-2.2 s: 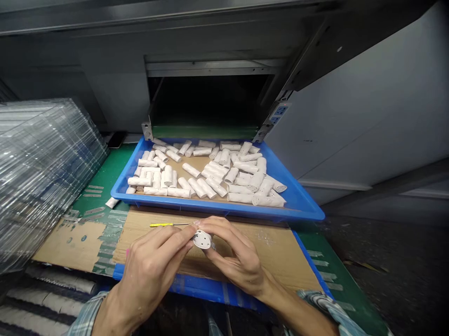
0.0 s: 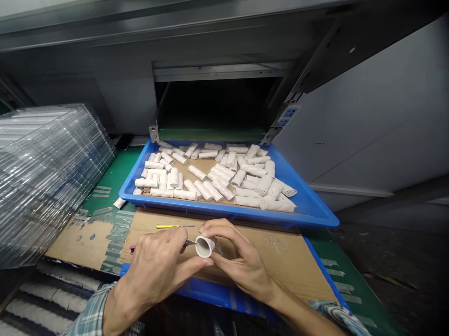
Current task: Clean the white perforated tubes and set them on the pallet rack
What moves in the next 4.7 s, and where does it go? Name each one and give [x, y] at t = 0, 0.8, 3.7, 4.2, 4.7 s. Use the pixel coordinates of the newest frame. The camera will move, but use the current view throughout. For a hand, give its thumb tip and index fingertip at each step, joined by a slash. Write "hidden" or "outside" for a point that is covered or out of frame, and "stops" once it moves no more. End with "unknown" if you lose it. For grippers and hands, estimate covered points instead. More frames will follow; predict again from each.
white perforated tube: [206, 245] [209, 243] [196, 238] [195, 230] [194, 222]
pink utility knife: [163, 245] [184, 257] [164, 239] [158, 235] [173, 237]
left hand: [208, 255]/[182, 254] [204, 257]/[188, 264] [174, 233]/[177, 222] [171, 218]/[174, 217] [187, 231]/[191, 216]
right hand: [204, 249]/[202, 236] [203, 249]/[206, 234] [199, 245]/[190, 232] unknown

